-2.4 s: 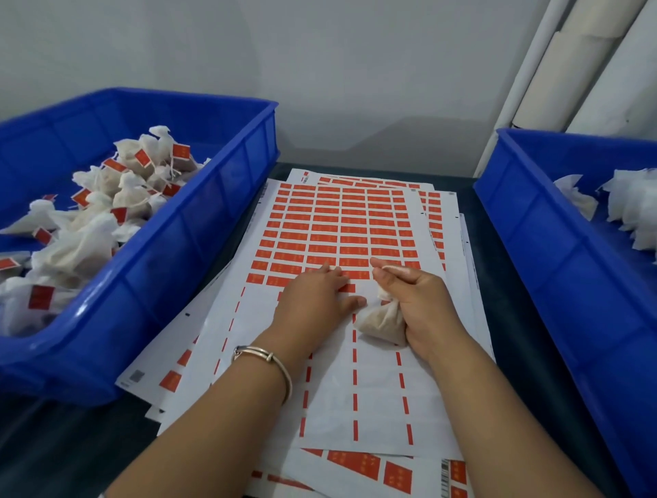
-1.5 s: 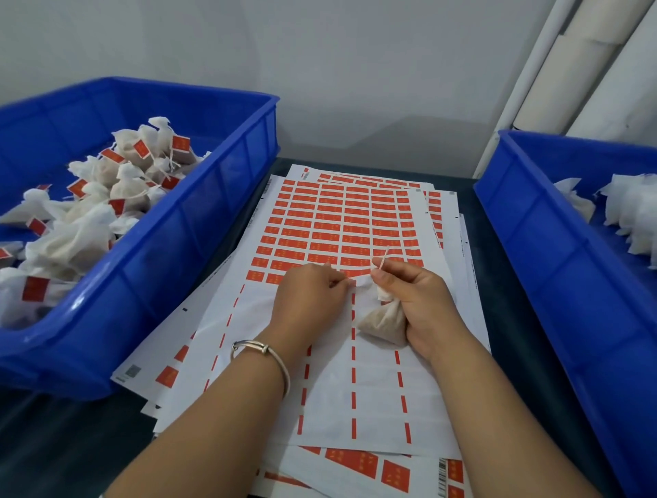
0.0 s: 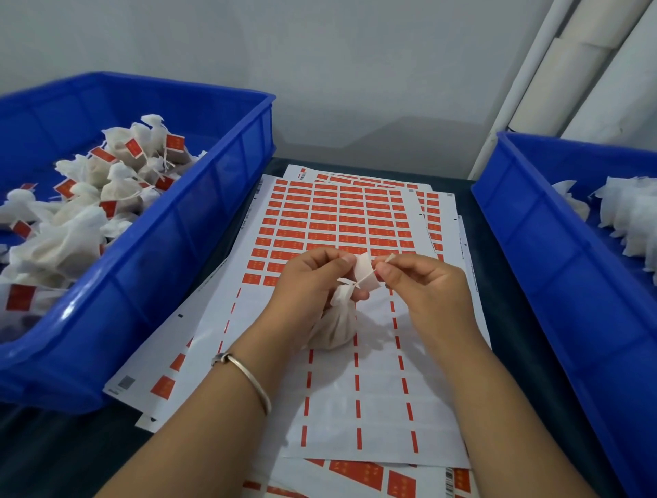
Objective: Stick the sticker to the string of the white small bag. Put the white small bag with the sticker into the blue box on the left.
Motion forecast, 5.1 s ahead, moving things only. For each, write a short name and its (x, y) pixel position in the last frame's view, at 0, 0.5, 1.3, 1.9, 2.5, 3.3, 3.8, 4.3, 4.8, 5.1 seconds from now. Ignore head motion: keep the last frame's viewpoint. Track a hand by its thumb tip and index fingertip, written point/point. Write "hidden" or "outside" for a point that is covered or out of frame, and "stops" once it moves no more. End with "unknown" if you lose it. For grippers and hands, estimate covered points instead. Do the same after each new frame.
small white drawstring bag: (335, 322) (342, 322) (340, 324) (338, 334) (336, 332) (313, 272) (22, 221) hidden hidden hidden
red sticker: (364, 271) (374, 272) (378, 279) (375, 288) (364, 278) (322, 221) (3, 108) hidden hidden hidden
left hand: (354, 252)/(358, 257) (359, 259)/(364, 262) (368, 268)/(382, 265) (374, 280)/(380, 287) (364, 270)/(371, 277) (314, 211)/(317, 215) outside (171, 164)/(176, 172) (435, 288)/(426, 270) (454, 282)/(443, 257)
right hand: (378, 260)/(381, 257) (386, 256)/(388, 256) (393, 258)/(389, 254) (390, 261)/(385, 259) (363, 276)/(371, 258) (363, 272)/(350, 259) (337, 298)/(322, 289) (334, 297)/(322, 298) (549, 148)/(536, 156) (596, 203)/(591, 209)

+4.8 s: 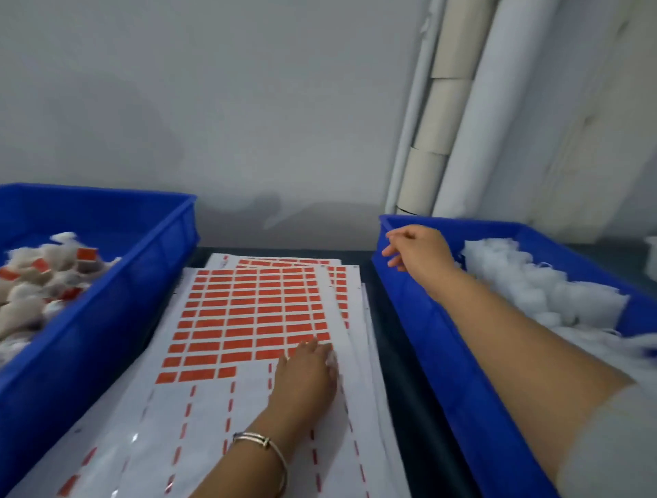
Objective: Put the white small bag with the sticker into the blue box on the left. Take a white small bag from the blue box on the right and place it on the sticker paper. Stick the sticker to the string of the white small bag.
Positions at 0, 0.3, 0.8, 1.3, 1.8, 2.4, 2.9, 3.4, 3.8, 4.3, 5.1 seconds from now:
small white drawstring bag: (436, 263) (443, 260) (445, 252) (416, 226) (313, 342) (233, 392) (235, 404) (242, 380) (263, 369) (274, 351) (240, 390)
left hand: (337, 355)/(332, 339) (354, 346)/(347, 324) (363, 350)/(349, 319) (361, 330)/(347, 306) (316, 310)/(312, 304) (248, 343)/(248, 353) (245, 357)/(249, 365) (228, 340)/(237, 334) (211, 329)/(216, 332) (265, 368)/(264, 371) (242, 344)/(248, 357)
right hand: (397, 236)/(388, 242) (454, 264)/(455, 268) (449, 256)/(451, 255) (421, 216)/(425, 213) (301, 320)/(304, 311) (264, 313)/(253, 331) (277, 322)/(252, 327) (226, 369)/(228, 376) (254, 349)/(251, 343) (263, 343)/(259, 349) (216, 392)/(217, 398)

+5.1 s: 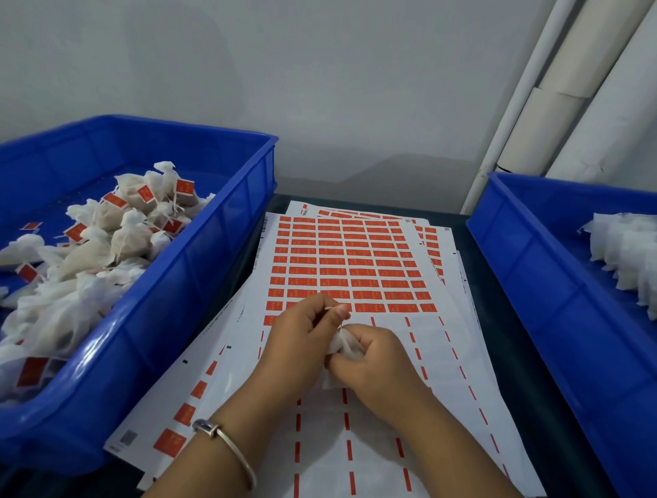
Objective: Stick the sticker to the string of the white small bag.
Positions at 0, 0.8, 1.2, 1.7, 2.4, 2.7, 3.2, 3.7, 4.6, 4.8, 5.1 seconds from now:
small white drawstring bag: (344, 351) (326, 342) (330, 338) (338, 331) (359, 344) (358, 341) (359, 368) (365, 356) stops
red sticker: (321, 321) (321, 321) (321, 321) (321, 321) (321, 321) (321, 321) (321, 321) (321, 321) (332, 322) stops
left hand: (343, 302)/(351, 317) (327, 289)/(340, 305) (319, 286)/(329, 305) (327, 308)/(328, 293) (357, 318)/(363, 305) (351, 316)/(350, 317) (301, 283)/(302, 281) (334, 307)/(323, 294) (344, 320)/(333, 313) (344, 322)/(335, 315) (343, 321)/(335, 321)
right hand: (316, 349)/(320, 356) (318, 326)/(322, 316) (321, 331)/(328, 314) (330, 322)/(326, 322) (352, 311)/(332, 307) (349, 310)/(337, 305) (337, 341)/(324, 316) (365, 306)/(355, 305) (369, 302)/(357, 296) stops

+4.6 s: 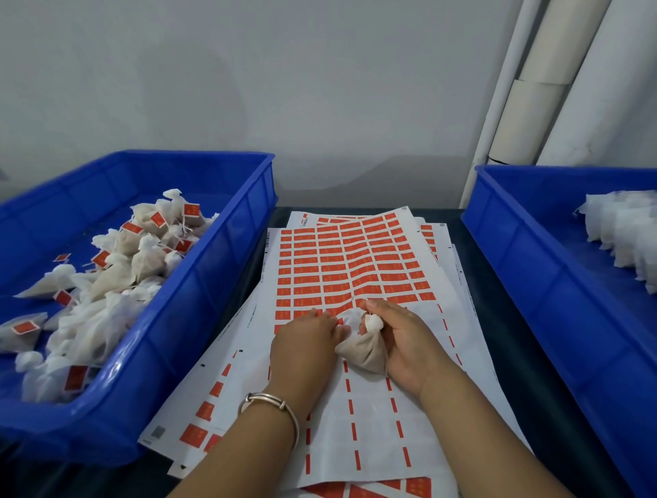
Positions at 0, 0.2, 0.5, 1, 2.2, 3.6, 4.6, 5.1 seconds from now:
small white drawstring bag: (363, 346) (364, 346) (364, 346) (366, 347) (335, 357) (330, 362) stops
red sticker: (335, 321) (336, 323) (338, 322) hidden (341, 309) (336, 318) (330, 320) (331, 325)
left hand: (345, 318)/(336, 313) (345, 320)/(338, 315) (345, 320)/(338, 320) (332, 310)/(329, 320) (338, 301)/(350, 307) (356, 321)/(353, 313) (352, 310)/(353, 320) (352, 321)/(353, 328)
right hand: (365, 299)/(354, 294) (366, 298)/(355, 293) (366, 297)/(356, 291) (364, 299)/(357, 293) (363, 294)/(361, 297) (361, 296)/(361, 300) (350, 305)/(362, 288) (347, 313)/(353, 296)

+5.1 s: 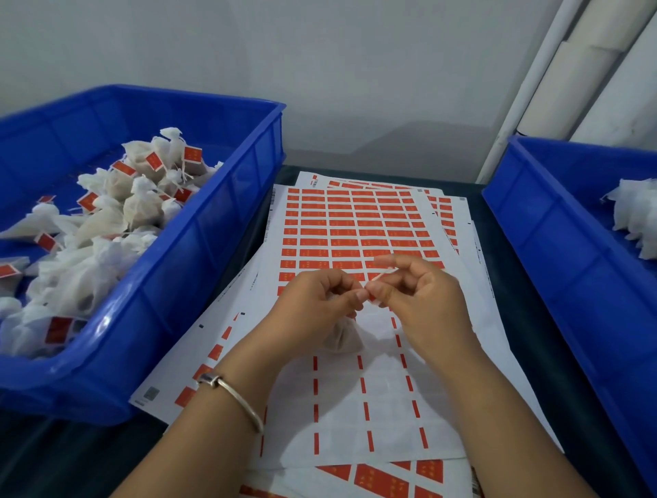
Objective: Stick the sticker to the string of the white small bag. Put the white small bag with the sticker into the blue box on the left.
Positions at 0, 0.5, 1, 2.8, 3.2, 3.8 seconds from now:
small white drawstring bag: (344, 335) (326, 279) (35, 201) hidden hidden hidden
red sticker: (369, 294) (326, 225) (33, 122) hidden hidden hidden
bunch of small white bags: (637, 214) hidden hidden outside (647, 245) (589, 242)
blue plastic box: (601, 272) (601, 272) (601, 272) (601, 272) (601, 272) outside
left hand: (369, 292)/(370, 299) (325, 226)/(325, 225) (23, 127)/(2, 152) unknown
right hand: (364, 283)/(374, 265) (357, 294)/(368, 257) (379, 286)/(378, 270) outside unknown

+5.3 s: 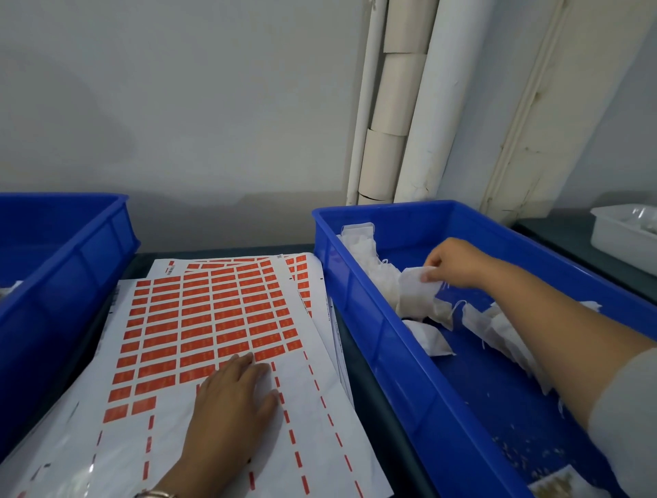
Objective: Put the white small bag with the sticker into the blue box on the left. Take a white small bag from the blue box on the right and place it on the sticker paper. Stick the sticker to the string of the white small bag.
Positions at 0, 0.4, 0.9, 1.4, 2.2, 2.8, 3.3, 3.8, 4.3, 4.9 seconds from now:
small white drawstring bag: (418, 292) (350, 248) (177, 388) (166, 414) (170, 416) (204, 402) (233, 375) (190, 409) (190, 418) (190, 407)
left hand: (281, 379)/(267, 350) (285, 326)/(262, 287) (168, 354)/(166, 356) (190, 380)/(186, 384) (166, 365)/(178, 357) (112, 352)/(128, 350) (189, 382)/(185, 389) (203, 392)/(194, 396) (178, 371)/(182, 385) (163, 363)/(166, 377)
right hand: (420, 277)/(427, 283) (352, 219)/(358, 230) (197, 357)/(201, 363) (179, 363)/(172, 376) (217, 336)/(221, 326) (182, 383)/(168, 406) (208, 361)/(204, 338) (169, 404)/(154, 404) (158, 428)/(163, 410) (160, 406)/(169, 377)

